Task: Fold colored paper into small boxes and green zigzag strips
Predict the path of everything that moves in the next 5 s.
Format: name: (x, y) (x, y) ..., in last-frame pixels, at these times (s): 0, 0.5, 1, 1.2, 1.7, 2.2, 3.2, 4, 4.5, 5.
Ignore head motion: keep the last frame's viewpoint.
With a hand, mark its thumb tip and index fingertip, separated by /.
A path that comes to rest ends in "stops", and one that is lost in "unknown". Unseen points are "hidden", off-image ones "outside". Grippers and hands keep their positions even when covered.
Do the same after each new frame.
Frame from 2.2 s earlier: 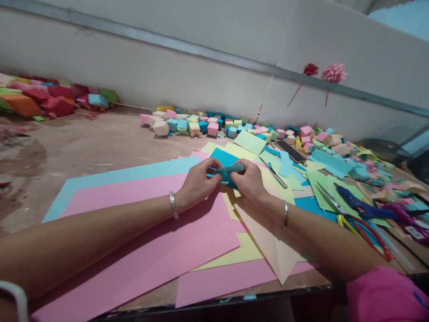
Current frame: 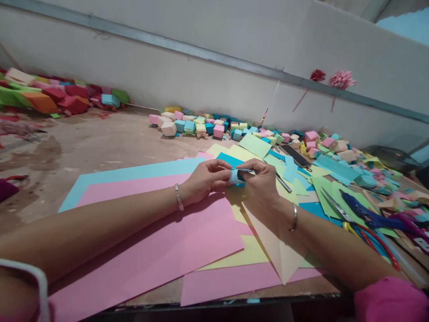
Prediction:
small light blue paper box: (237, 176) (237, 176) (235, 174) (233, 172) (230, 172) (232, 176) (235, 182) (234, 179) (230, 171) (229, 172)
left hand: (235, 174)/(230, 171) (233, 172)/(231, 170) (231, 168)/(230, 169) (231, 168)/(229, 168) (230, 166)/(228, 168) (233, 168)/(230, 173) (240, 177)/(240, 185) (237, 170)/(238, 173) (230, 164)/(232, 170) (227, 164)/(229, 171)
right hand: (242, 173)/(237, 170) (240, 173)/(235, 169) (239, 170)/(238, 171) (243, 170)/(238, 168) (240, 170)/(234, 170) (241, 168)/(241, 174) (241, 178)/(244, 186) (240, 176)/(233, 176) (236, 170)/(233, 173) (241, 168)/(242, 178)

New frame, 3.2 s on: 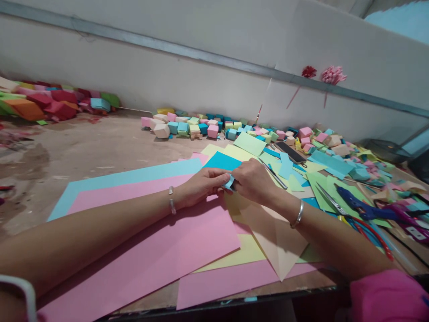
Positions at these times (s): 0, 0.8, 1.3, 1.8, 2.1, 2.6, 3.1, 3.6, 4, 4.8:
small light blue paper box: (229, 182) (228, 179) (223, 172) (222, 172) (227, 176) (228, 177) (218, 163) (190, 145) (190, 150) (193, 153)
left hand: (233, 177)/(234, 185) (230, 170)/(232, 173) (223, 165)/(226, 170) (221, 164)/(223, 171) (227, 168)/(225, 176) (227, 166)/(232, 173) (222, 172)/(226, 155) (193, 150)/(188, 141) (195, 154)/(187, 146) (190, 141)/(187, 132)
right hand: (235, 178)/(239, 186) (234, 175)/(228, 176) (230, 170)/(227, 173) (234, 168)/(237, 178) (240, 173)/(242, 182) (237, 166)/(236, 174) (236, 160)/(230, 159) (236, 169)/(228, 170) (235, 170)/(228, 173) (299, 194)/(286, 192)

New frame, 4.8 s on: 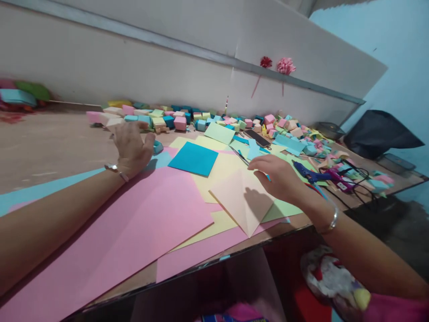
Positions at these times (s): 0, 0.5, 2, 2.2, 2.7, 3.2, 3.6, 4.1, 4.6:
peach square paper sheet: (243, 199) (243, 199) (196, 169) (192, 172) (196, 179) (195, 184) (195, 183) (196, 182) (203, 193)
left hand: (152, 136)/(148, 127) (149, 135)/(149, 129) (178, 148)/(178, 149) (181, 148)/(179, 149) (195, 161)/(192, 157) (191, 169)/(187, 173) (198, 164)/(191, 175) (200, 169)/(193, 178) (206, 175)/(196, 188)
right hand: (258, 170)/(247, 171) (237, 182)/(231, 182) (223, 163)/(209, 162) (213, 169)/(208, 172) (211, 168)/(216, 175) (208, 179)/(218, 187) (211, 174)/(219, 182) (208, 168)/(212, 166) (209, 171)/(213, 179)

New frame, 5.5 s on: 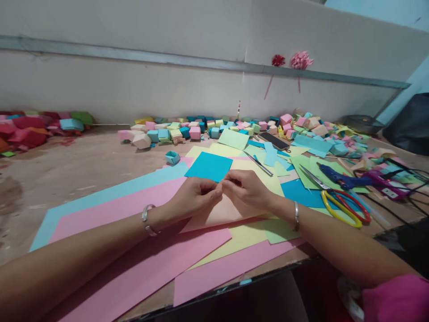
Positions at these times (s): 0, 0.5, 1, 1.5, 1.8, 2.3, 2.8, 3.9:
peach square paper sheet: (221, 209) (222, 210) (243, 181) (231, 167) (222, 170) (219, 182) (225, 182) (242, 184)
left hand: (224, 190)/(210, 203) (223, 191)/(217, 202) (219, 185)/(210, 197) (207, 170)/(197, 184) (200, 172)/(188, 181) (192, 190)/(182, 189) (211, 185)/(217, 188) (231, 187)/(245, 189)
right hand: (225, 182)/(229, 191) (224, 184)/(226, 189) (245, 161)/(246, 166) (232, 151)/(233, 155) (221, 156)/(223, 159) (216, 168)/(217, 170) (218, 168)/(218, 171) (220, 166)/(219, 168)

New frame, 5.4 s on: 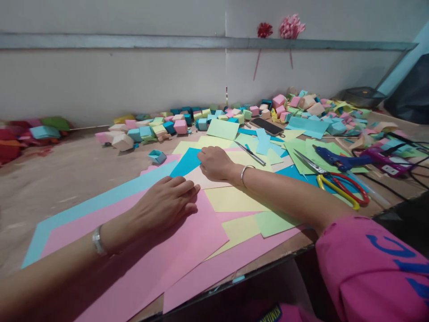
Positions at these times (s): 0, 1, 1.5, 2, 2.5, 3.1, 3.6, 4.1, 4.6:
peach square paper sheet: (204, 180) (195, 182) (211, 176) (197, 163) (194, 172) (194, 173) (191, 170) (198, 173) (198, 173)
left hand: (199, 207)/(198, 198) (231, 216)/(239, 197) (198, 170)/(198, 160) (180, 161)/(185, 160) (185, 157)/(187, 157) (182, 155)/(184, 160) (177, 154)/(179, 158) (187, 162)/(187, 167) (193, 168)/(192, 172)
right hand: (202, 164)/(202, 162) (204, 163)/(204, 168) (201, 154)/(204, 157) (204, 152)/(211, 156) (198, 157)/(206, 163) (198, 162)/(205, 167) (202, 167)/(196, 157) (210, 172)/(201, 164) (211, 174)/(198, 165)

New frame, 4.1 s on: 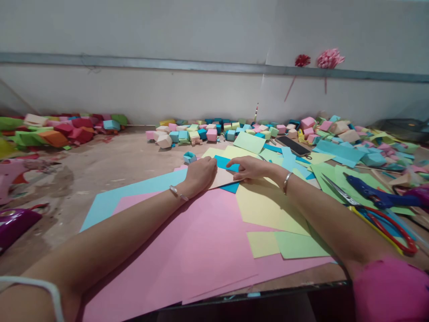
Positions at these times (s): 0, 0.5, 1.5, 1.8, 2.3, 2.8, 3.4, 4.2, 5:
left hand: (215, 166)/(214, 170) (220, 172)/(218, 176) (226, 181)/(216, 179) (226, 181)/(218, 177) (222, 176)/(218, 178) (222, 177)/(218, 179) (225, 181)/(218, 179) (215, 188)/(218, 170) (202, 183)/(194, 180)
right hand: (234, 179)/(227, 170) (234, 181)/(224, 171) (244, 181)/(240, 165) (245, 182)/(243, 166) (233, 184)/(224, 185) (231, 189)/(230, 192) (231, 182)/(230, 183) stops

